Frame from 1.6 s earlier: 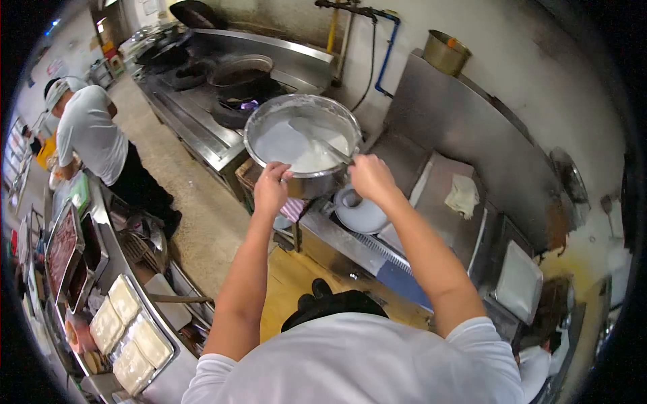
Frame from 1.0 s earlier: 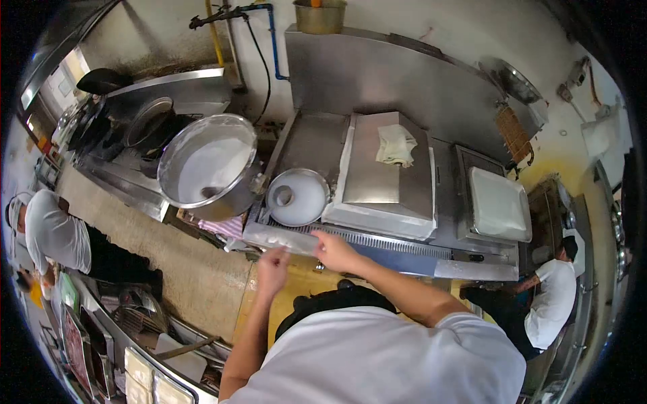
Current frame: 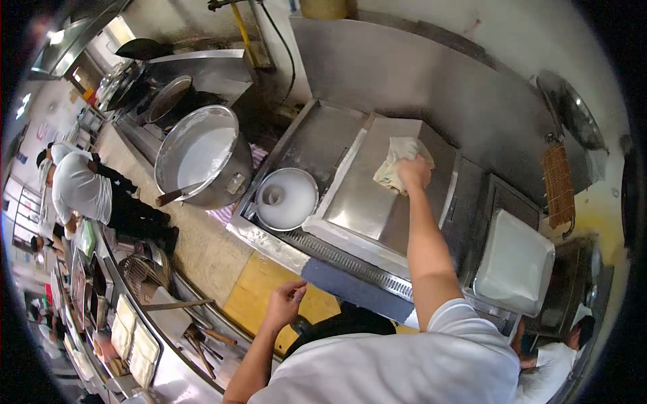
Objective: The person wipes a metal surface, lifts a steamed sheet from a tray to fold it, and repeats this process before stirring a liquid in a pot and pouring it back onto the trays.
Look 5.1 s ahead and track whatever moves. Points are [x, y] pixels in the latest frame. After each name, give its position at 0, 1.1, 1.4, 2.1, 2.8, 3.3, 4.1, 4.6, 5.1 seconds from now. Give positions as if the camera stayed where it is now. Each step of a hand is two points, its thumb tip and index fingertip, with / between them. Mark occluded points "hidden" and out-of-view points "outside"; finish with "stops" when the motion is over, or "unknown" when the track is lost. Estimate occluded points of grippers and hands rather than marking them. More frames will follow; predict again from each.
square steel steamer lid: [392, 187] [109, 304] [121, 334] [181, 385] [188, 396] stops
small off-white towel: [401, 163] [96, 324] [116, 342] [173, 397] [175, 403] [173, 398] stops
left hand: [304, 289]/[304, 284] [187, 369]/[186, 362] [187, 395]/[186, 391] outside outside outside [230, 364]/[231, 357] [308, 345]/[309, 337] [396, 321]/[395, 314]
right hand: [404, 160]/[416, 159] [101, 352]/[98, 347] [119, 354]/[114, 349] [166, 397]/[162, 393] outside/[165, 401] [167, 400]/[161, 394] [241, 358]/[242, 348] [332, 341]/[335, 331] [468, 283]/[471, 282]

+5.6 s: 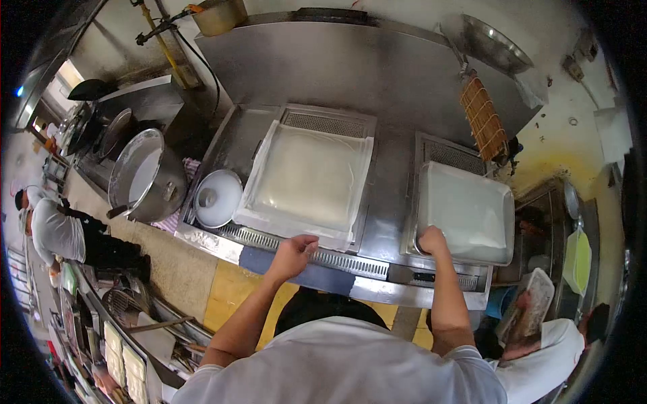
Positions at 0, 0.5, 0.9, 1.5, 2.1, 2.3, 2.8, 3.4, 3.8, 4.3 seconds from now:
white steaming cloth with rice sheet: [307, 182] [307, 182] [311, 186] [295, 173] [235, 269] [189, 338] outside outside outside outside
left hand: [316, 245]/[315, 242] [256, 142]/[255, 143] [271, 120]/[269, 118] [237, 123]/[234, 122] [135, 310]/[134, 313] [136, 391]/[136, 392] unknown
right hand: [423, 237]/[425, 237] [376, 147]/[383, 144] [372, 139]/[377, 138] [385, 135]/[387, 135] [280, 218]/[283, 216] [148, 314]/[147, 318] unknown

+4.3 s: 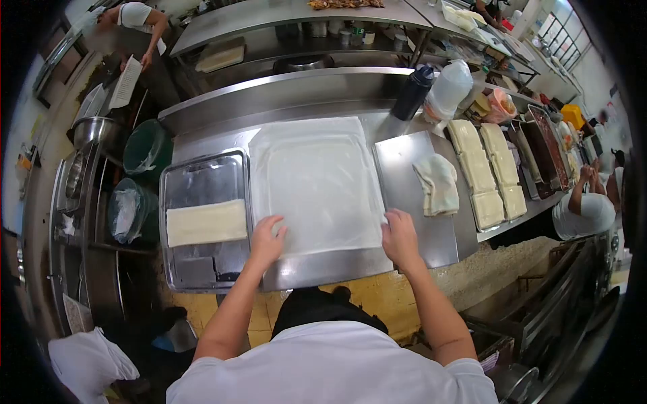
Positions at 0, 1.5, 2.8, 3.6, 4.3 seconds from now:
white steaming cloth with rice sheet: [317, 187] [312, 186] [308, 198] [330, 239] [351, 255]
left hand: [284, 228]/[280, 218] [250, 139]/[248, 137] [258, 175]/[256, 172] [324, 283]/[327, 268] [373, 362]/[385, 360]
right hand: [385, 226]/[388, 215] [359, 122]/[357, 119] [301, 183]/[300, 156] [374, 300]/[376, 286] [376, 378]/[387, 374]

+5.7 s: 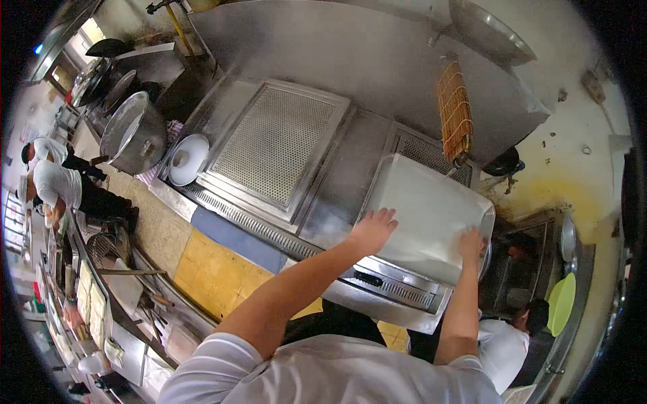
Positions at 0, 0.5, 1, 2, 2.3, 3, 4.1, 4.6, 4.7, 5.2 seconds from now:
wet white steaming cloth: [427, 217] [427, 221] [421, 231] [464, 217] [460, 206] [141, 126] [167, 163] [247, 174] [251, 167] [264, 150]
left hand: [385, 233]/[391, 224] [374, 240]/[372, 237] [395, 194]/[397, 189] [390, 143]/[396, 145] [360, 118]/[368, 117] [75, 78]/[83, 71] [138, 114]/[143, 112] [216, 130]/[215, 130] [220, 120]/[219, 120] [240, 94]/[240, 94]
right hand: [464, 232]/[470, 228] [462, 250]/[464, 249] [464, 218]/[466, 212] [561, 222]/[560, 213] [583, 224]/[581, 215] [425, 6]/[435, 34] [246, 169]/[250, 169] [314, 172]/[320, 174] [323, 165]/[330, 168] [343, 129]/[348, 131]

